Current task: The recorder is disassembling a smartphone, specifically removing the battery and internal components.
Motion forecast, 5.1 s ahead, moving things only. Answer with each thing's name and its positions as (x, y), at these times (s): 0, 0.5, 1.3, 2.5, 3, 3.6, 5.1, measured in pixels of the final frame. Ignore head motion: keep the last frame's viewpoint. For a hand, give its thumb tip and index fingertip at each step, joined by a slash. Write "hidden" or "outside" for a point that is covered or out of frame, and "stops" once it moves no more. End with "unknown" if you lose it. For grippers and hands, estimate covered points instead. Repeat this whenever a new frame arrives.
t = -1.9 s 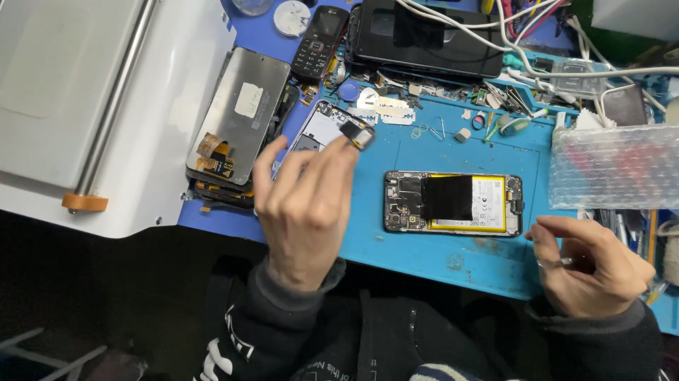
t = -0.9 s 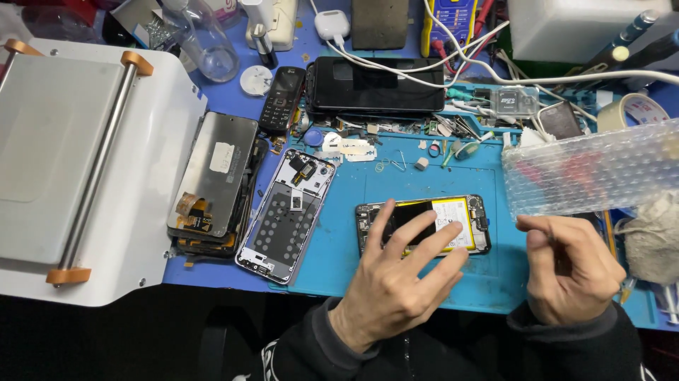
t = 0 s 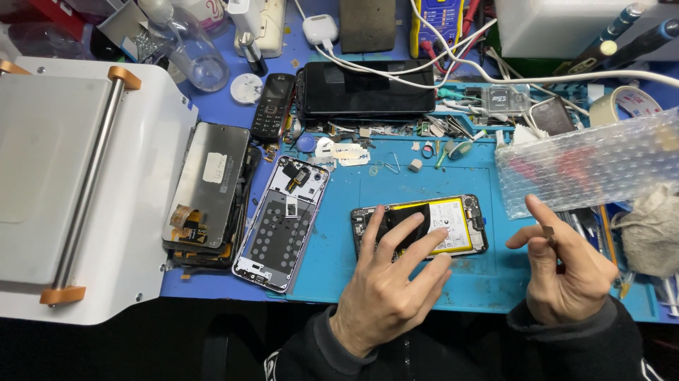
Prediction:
metal pry spatula: (551, 239) (560, 247) (575, 259) (563, 272) (560, 272) (513, 318) (484, 313)
left hand: (446, 277)/(443, 261) (436, 268)/(437, 250) (401, 240)/(379, 207) (411, 247)/(409, 210) (429, 256)/(405, 202) (434, 257)/(406, 205) (437, 263)/(409, 205)
right hand: (534, 232)/(537, 201) (553, 244)/(551, 203) (542, 248)/(567, 235) (512, 262)/(511, 245) (510, 271)/(498, 248) (500, 287)/(472, 264) (486, 281)/(457, 255)

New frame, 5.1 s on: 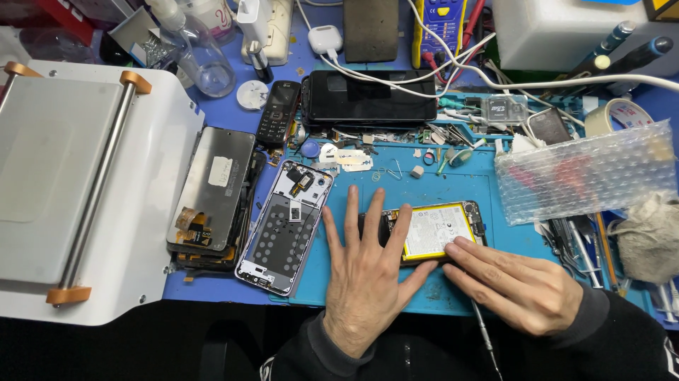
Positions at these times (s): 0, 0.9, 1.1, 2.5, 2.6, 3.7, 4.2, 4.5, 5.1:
yellow-edged phone battery: (436, 231) (440, 229) (438, 230) (446, 243) (447, 245) (502, 208) (470, 201) (442, 229) (465, 227)
metal pry spatula: (478, 315) (502, 306) (490, 290) (491, 299) (492, 299) hidden (549, 211) (509, 249) (482, 288)
left hand: (433, 266)/(405, 207) (412, 262)/(403, 208) (413, 262)/(402, 207) (415, 269)/(407, 213) (416, 270)/(408, 212) (428, 271)/(408, 218) (429, 270)/(415, 241) (435, 277)/(413, 261) (412, 271)/(414, 253)
right hand: (481, 284)/(452, 257) (499, 279)/(485, 254) (470, 263)/(461, 235) (501, 270)/(470, 242) (503, 270)/(473, 245) (535, 231)/(540, 230) (502, 223)/(504, 218) (471, 261)/(477, 251) (490, 262)/(502, 255)

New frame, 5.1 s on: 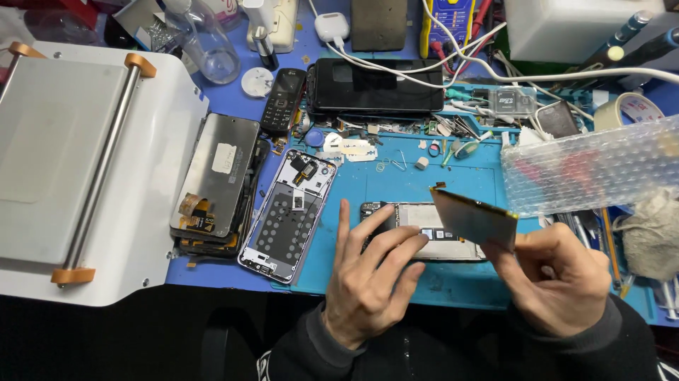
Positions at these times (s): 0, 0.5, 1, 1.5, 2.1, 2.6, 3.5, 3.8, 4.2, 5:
yellow-edged phone battery: (474, 218) (416, 238) (320, 194) (294, 176) (288, 175) (289, 173) (301, 175) stops
metal pry spatula: (490, 281) (460, 321) (489, 300) (506, 292) (505, 293) (510, 294) (538, 236) (550, 242) (532, 237) (541, 231)
left hand: (419, 262)/(421, 244) (422, 275)/(411, 251) (322, 219)/(331, 228) (284, 184)/(297, 201) (280, 186)/(289, 203) (281, 190)/(284, 199) (360, 245)/(354, 234) (406, 251)/(371, 201) (399, 247)/(377, 203) (371, 238)/(375, 207)
right hand: (499, 254)/(511, 247) (453, 275)/(448, 254) (455, 254)/(458, 232) (479, 252)/(473, 229) (478, 255)/(473, 237) (484, 258)/(474, 235) (508, 224)/(548, 194) (545, 252)/(556, 231) (541, 247)/(538, 237) (491, 246)/(492, 230)

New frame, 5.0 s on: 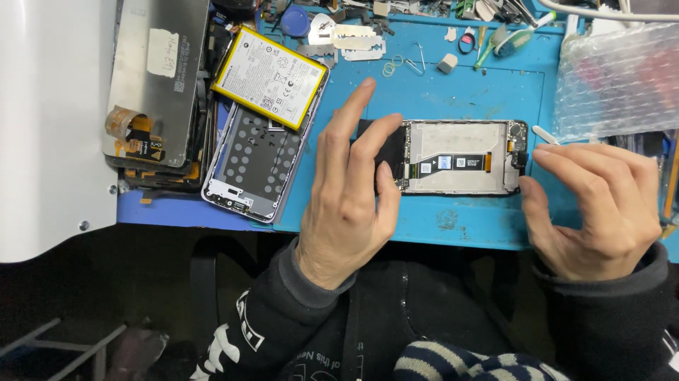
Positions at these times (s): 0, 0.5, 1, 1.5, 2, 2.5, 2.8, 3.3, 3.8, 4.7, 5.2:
opened smartphone chassis: (443, 158) (443, 158) (443, 158) (443, 158) (443, 158) (452, 148) (462, 148) (472, 141) (472, 136) (473, 140) (475, 142)
left hand: (378, 166)/(387, 124) (388, 168)/(387, 118) (417, 179)/(383, 116) (423, 180)/(357, 107) (381, 170)/(411, 127) (387, 162)/(401, 126) (390, 165)/(404, 128) (371, 138)/(375, 88) (377, 141)/(365, 80) (415, 148)/(364, 65) (371, 142)/(367, 67)
right hand: (533, 175)/(544, 156) (575, 178)/(571, 180) (545, 172)/(556, 164) (537, 176)/(550, 164) (500, 198)/(517, 200) (418, 175)/(442, 185) (412, 177)/(437, 176) (416, 180)/(446, 176) (419, 166)/(441, 161) (421, 146)/(438, 142) (428, 152)/(445, 151)

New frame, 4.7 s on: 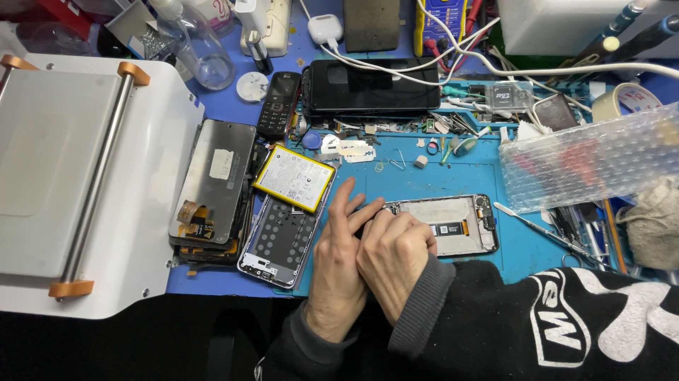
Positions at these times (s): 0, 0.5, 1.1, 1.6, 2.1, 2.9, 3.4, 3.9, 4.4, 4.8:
left hand: (392, 235)/(350, 179) (359, 231)/(352, 181) (372, 230)/(354, 180) (388, 237)/(356, 180) (353, 233)/(356, 185) (356, 232)/(366, 194) (353, 239)/(365, 196) (352, 239)/(365, 193) (357, 239)/(367, 189) (359, 242)/(367, 191)
right hand: (400, 234)/(412, 231) (405, 239)/(417, 237) (402, 241)/(414, 240) (398, 241)/(410, 238) (403, 247)/(414, 243) (410, 254)/(422, 250) (421, 243)/(441, 248) (409, 241)/(426, 254) (407, 239)/(430, 250) (405, 240)/(434, 249)

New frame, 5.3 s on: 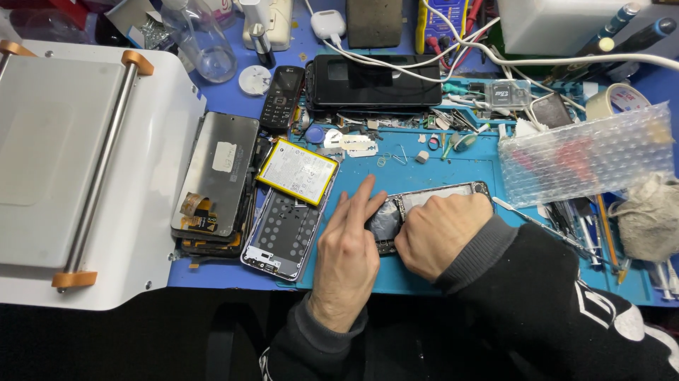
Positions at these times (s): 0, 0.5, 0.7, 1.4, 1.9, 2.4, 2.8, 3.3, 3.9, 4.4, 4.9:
left hand: (359, 229)/(368, 175) (357, 228)/(362, 172) (357, 227)/(361, 172) (360, 227)/(361, 174) (360, 221)/(361, 174) (361, 222)/(361, 175) (361, 221)/(359, 173) (361, 226)/(360, 177) (367, 230)/(366, 175) (380, 227)/(368, 178) (388, 230)/(370, 180)
right hand: (405, 230)/(437, 242) (403, 241)/(429, 247) (410, 237)/(433, 242) (454, 260)/(471, 258) (426, 243)/(445, 252) (410, 234)/(438, 245) (417, 236)/(438, 244) (407, 237)/(430, 244) (406, 238)/(415, 232) (409, 253)/(420, 252) (408, 249)/(420, 256)

